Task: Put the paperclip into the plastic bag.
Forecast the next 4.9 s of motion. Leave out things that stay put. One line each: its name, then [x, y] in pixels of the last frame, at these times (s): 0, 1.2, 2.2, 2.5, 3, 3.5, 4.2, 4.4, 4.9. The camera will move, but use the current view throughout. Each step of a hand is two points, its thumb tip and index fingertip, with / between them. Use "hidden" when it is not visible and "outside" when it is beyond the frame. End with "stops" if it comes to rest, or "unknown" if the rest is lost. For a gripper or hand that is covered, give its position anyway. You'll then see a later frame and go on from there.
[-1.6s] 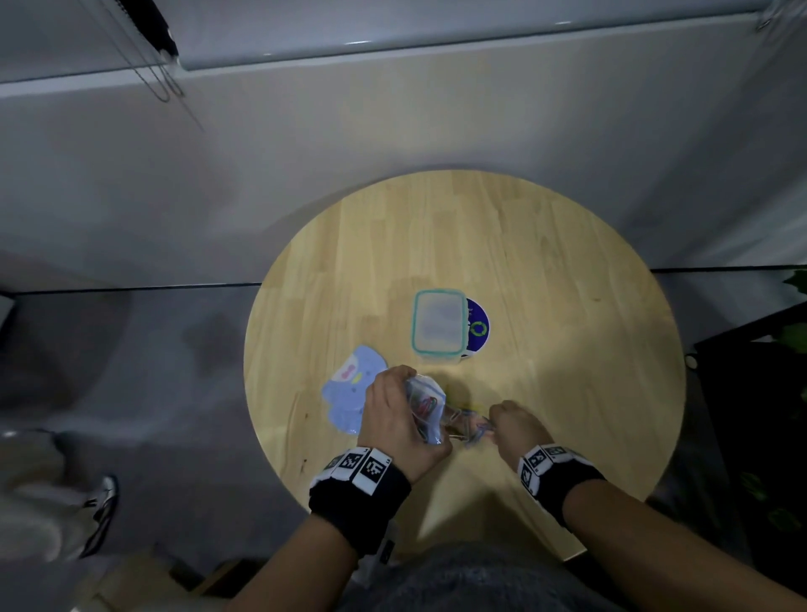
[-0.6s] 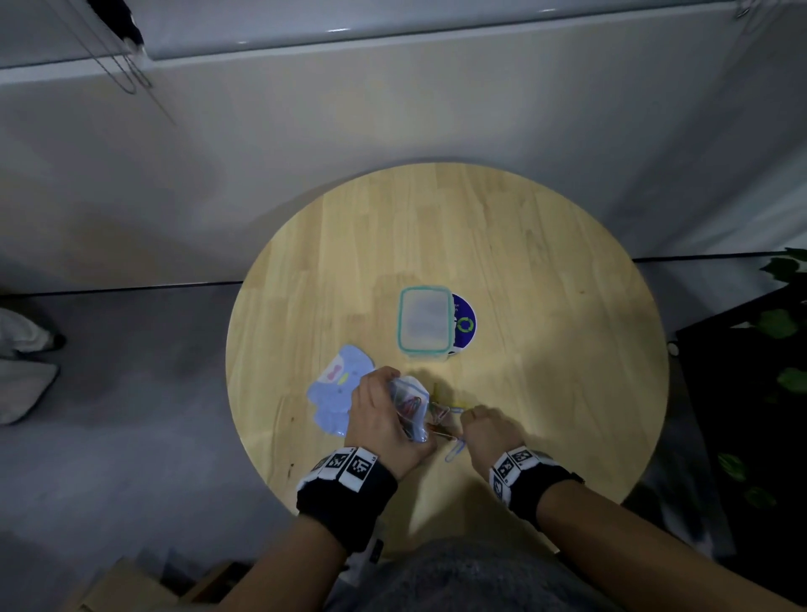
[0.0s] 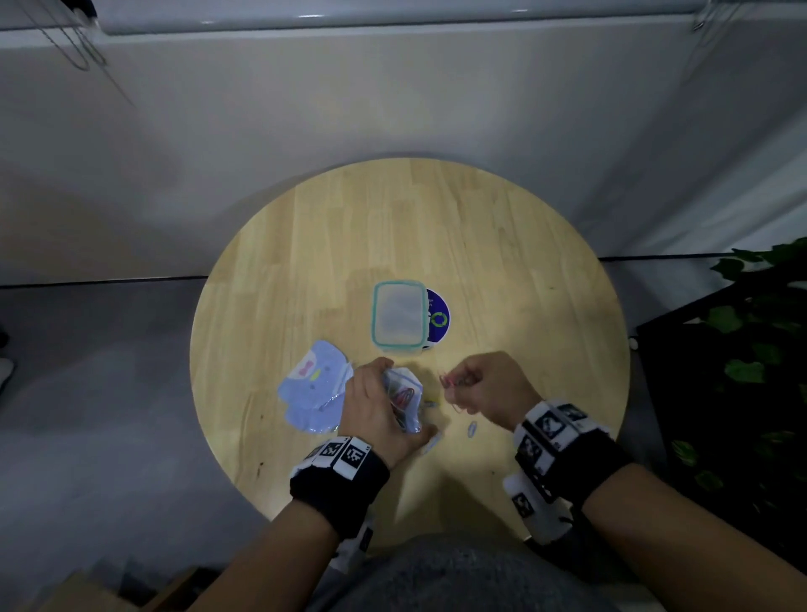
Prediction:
small clear zip bag: [403, 399] [387, 394] [372, 405] [395, 404] [424, 393] [428, 394] [442, 386] [436, 386] [425, 386]
bunch of pink and white paperclips: hidden [424, 411] [429, 402] [448, 395] [436, 378] [459, 377] [442, 374] [431, 377] hidden
left hand: [424, 420]/[405, 384] [414, 415]/[393, 390] [381, 432]/[370, 405] [424, 434]/[393, 410] [457, 422]/[405, 363] [454, 423]/[417, 370] [476, 419]/[435, 356] [466, 405]/[427, 355] [448, 397]/[409, 348]
right hand: [450, 399]/[448, 390] [482, 431]/[480, 430] [431, 405]/[431, 404] [448, 390]/[451, 386] [435, 361]/[439, 360] [454, 353]/[456, 353] [440, 353]/[446, 347] [435, 358]/[431, 360] [429, 371]/[421, 365]

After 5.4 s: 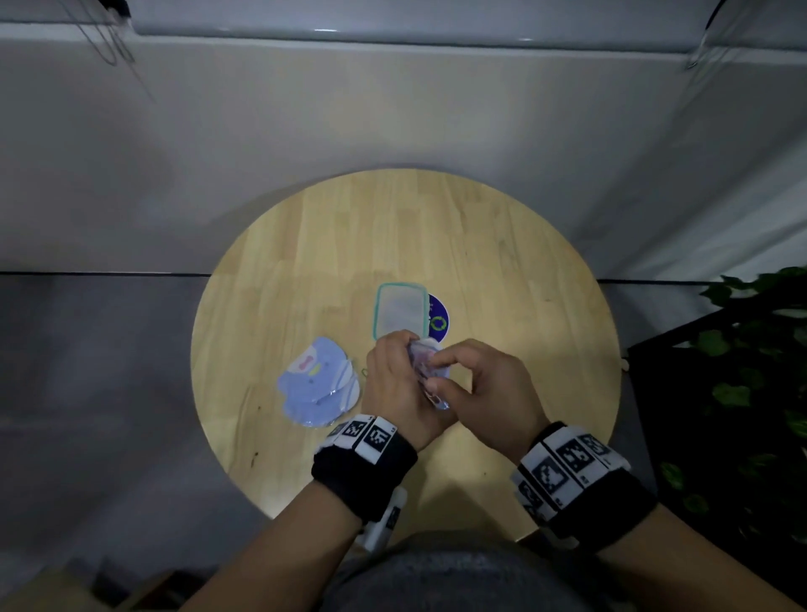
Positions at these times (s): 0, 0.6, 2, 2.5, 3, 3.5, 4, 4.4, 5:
small clear zip bag: [429, 371] [430, 380] [405, 381] [366, 409] [348, 424] [360, 424] [379, 417] [413, 408] [388, 395]
bunch of yellow and pale blue paperclips: [425, 423] [425, 423] [425, 423] [425, 423] [409, 410] [402, 413] [414, 403] [439, 404] hidden
left hand: [447, 386]/[415, 338] [466, 424]/[414, 329] [433, 395]/[397, 350] [386, 437]/[351, 385] [359, 446]/[336, 402] [369, 439]/[348, 410] [387, 432]/[378, 406] [420, 435]/[404, 386] [403, 426]/[382, 391]
right hand: [431, 383]/[427, 368] [437, 382]/[428, 386] [409, 382]/[401, 364] [425, 441]/[440, 403] [422, 426]/[419, 404] [431, 425]/[425, 414] [426, 419]/[430, 415] [434, 400]/[440, 395] [415, 358]/[407, 361]

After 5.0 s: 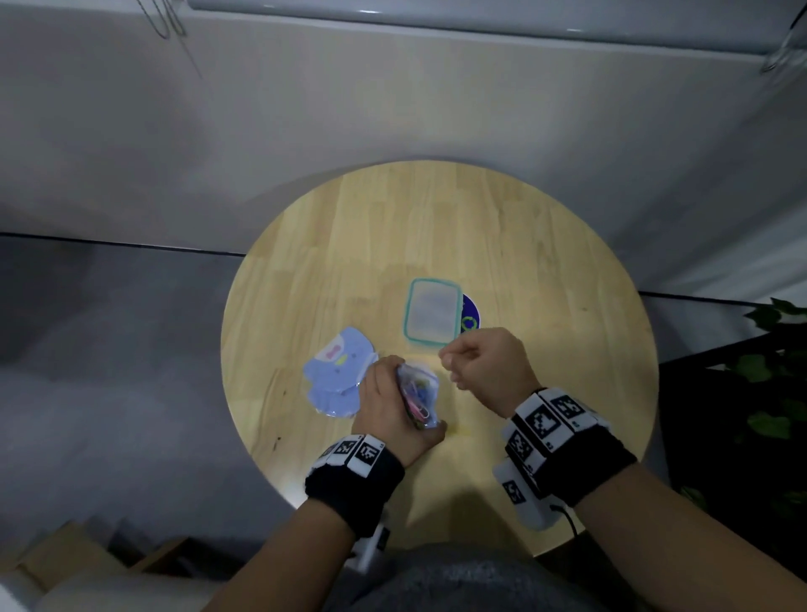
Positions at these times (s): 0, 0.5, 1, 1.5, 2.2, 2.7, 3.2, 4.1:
small clear zip bag: [420, 395] [369, 426] [347, 438] [358, 435] [352, 443] [360, 432] [393, 406] [407, 404]
bunch of green paperclips: [402, 375] [402, 375] [390, 373] [416, 408] [403, 419] [415, 416] [369, 395] [378, 430]
left hand: [433, 428]/[414, 390] [398, 458]/[357, 400] [360, 463]/[347, 416] [369, 466]/[344, 403] [361, 471]/[342, 408] [376, 465]/[360, 409] [408, 428]/[381, 385] [418, 426]/[393, 371]
right hand: [451, 360]/[443, 363] [457, 437]/[459, 419] [425, 392]/[389, 365] [445, 428]/[435, 399] [431, 423]/[427, 408] [431, 421]/[433, 415] [401, 392]/[399, 386] [428, 400]/[424, 407]

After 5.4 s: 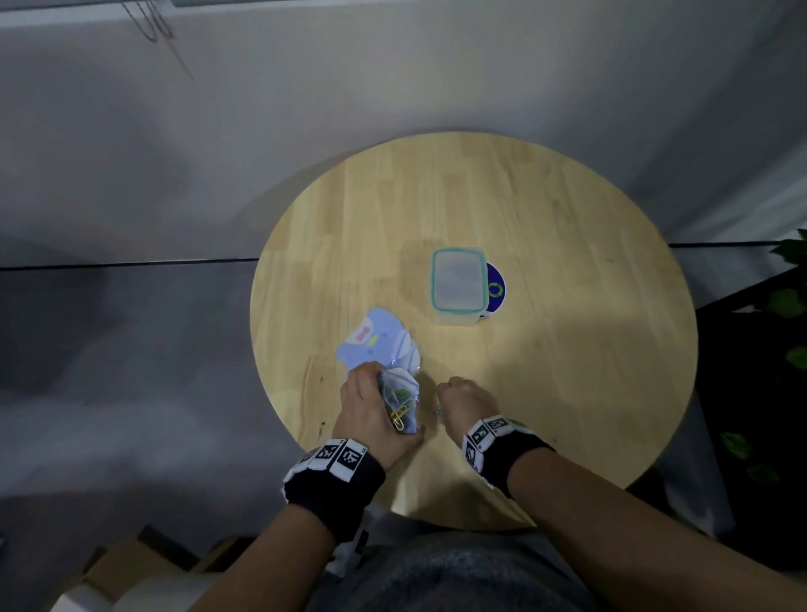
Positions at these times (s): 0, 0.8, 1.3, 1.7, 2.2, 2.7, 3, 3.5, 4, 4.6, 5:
small clear zip bag: [401, 400] [393, 397] [395, 399] [424, 372] [462, 329] [535, 310] [571, 291] [630, 299] [666, 304] [608, 283] [604, 300]
bunch of blue paperclips: [440, 409] [452, 412] [443, 373] [433, 332] hidden hidden hidden hidden hidden hidden hidden
left hand: [418, 425]/[383, 372] [406, 421]/[375, 371] [408, 422]/[379, 375] [446, 398]/[408, 350] [492, 350]/[440, 303] [560, 321]/[528, 272] [582, 315]/[574, 277] [630, 322]/[620, 279] [664, 282]/[645, 272] [568, 235]/[585, 240] [606, 257]/[595, 241]
right hand: [451, 406]/[447, 393] [458, 410]/[455, 404] [465, 422]/[451, 400] [432, 335]/[440, 333] [467, 314]/[460, 306] [546, 288]/[542, 282] [586, 270]/[588, 239] [649, 275]/[643, 244] [654, 262]/[650, 261] [644, 240]/[671, 189] [630, 245]/[659, 265]

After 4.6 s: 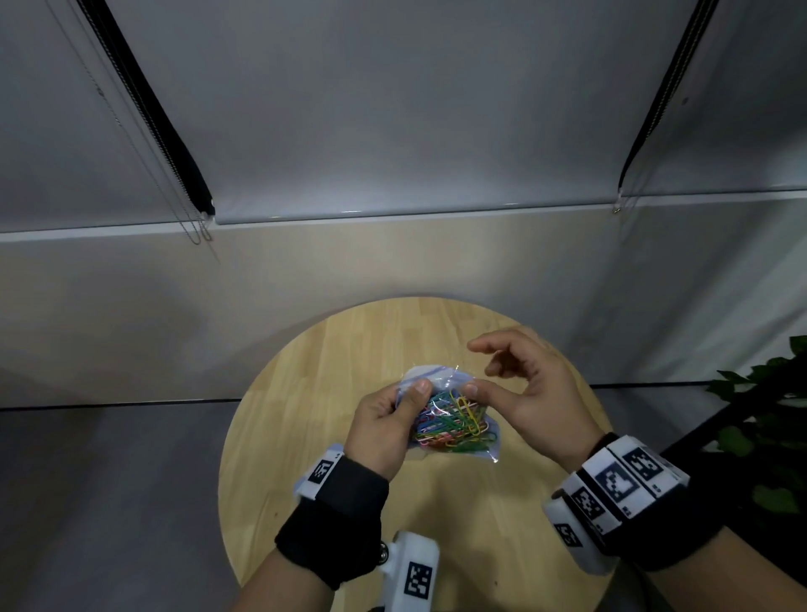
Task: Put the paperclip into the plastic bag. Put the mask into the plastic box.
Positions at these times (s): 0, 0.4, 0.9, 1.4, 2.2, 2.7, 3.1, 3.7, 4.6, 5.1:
small clear zip bag: [450, 415] [450, 428] [446, 459] [450, 470] [458, 470] [455, 472] [461, 469] [466, 471] [488, 499] [478, 463]
clear plastic box: [398, 412] [398, 412] [398, 412] [398, 412] [398, 412] [398, 412] [398, 412] [398, 412] [398, 412] [417, 431]
clear lid with teal rim: [399, 406] [399, 406] [399, 406] [399, 406] [399, 406] [399, 406] [399, 406] [399, 406] [399, 406] [417, 428]
left hand: [424, 383]/[442, 386] [444, 397]/[444, 387] [440, 419]/[442, 422] [455, 428]/[452, 436] [443, 430]/[444, 438] [434, 434]/[433, 439] [438, 430]/[437, 438] [445, 432]/[441, 437] [390, 439]/[390, 438] [401, 446]/[388, 428]
right hand: [464, 387]/[469, 356] [464, 389]/[473, 403] [464, 419]/[470, 429] [457, 426]/[463, 436] [457, 437]/[462, 445] [453, 437]/[461, 448] [453, 431]/[458, 439] [456, 432]/[462, 442] [506, 494]/[498, 494] [484, 454]/[483, 445]

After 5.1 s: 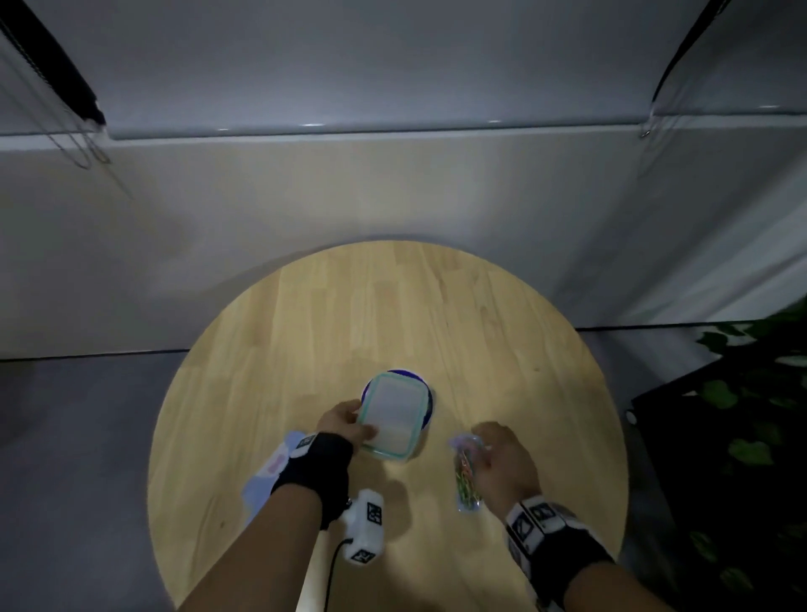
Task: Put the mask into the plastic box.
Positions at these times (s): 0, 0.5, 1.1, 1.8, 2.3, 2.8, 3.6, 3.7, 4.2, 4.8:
light blue packaged mask: [271, 474] [271, 474] [271, 474] [271, 474] [296, 491] [303, 525] [348, 528] [349, 544] [349, 512] [391, 555]
clear plastic box: [393, 416] [410, 548] [404, 550] [392, 556] [389, 566] [389, 566] [389, 566] [389, 566] [389, 566] hidden
clear lid with teal rim: [393, 414] [406, 557] [398, 564] [385, 562] [419, 601] [486, 592] outside stops
left hand: [374, 435]/[358, 410] [393, 559]/[379, 552] [399, 585]/[380, 610] [363, 564]/[340, 568] [293, 466]/[263, 434] [316, 523]/[303, 516] [323, 496]/[310, 486] [341, 521]/[342, 504] [320, 508]/[311, 449] [364, 543]/[366, 498]
right hand: [474, 451]/[472, 438] [422, 529]/[427, 525] [410, 485]/[407, 451] [417, 530]/[441, 513] [460, 559]/[451, 517] [517, 563]/[507, 533] [373, 495]/[375, 477] [373, 512]/[372, 485] [390, 511]/[405, 479] [442, 535]/[429, 480]

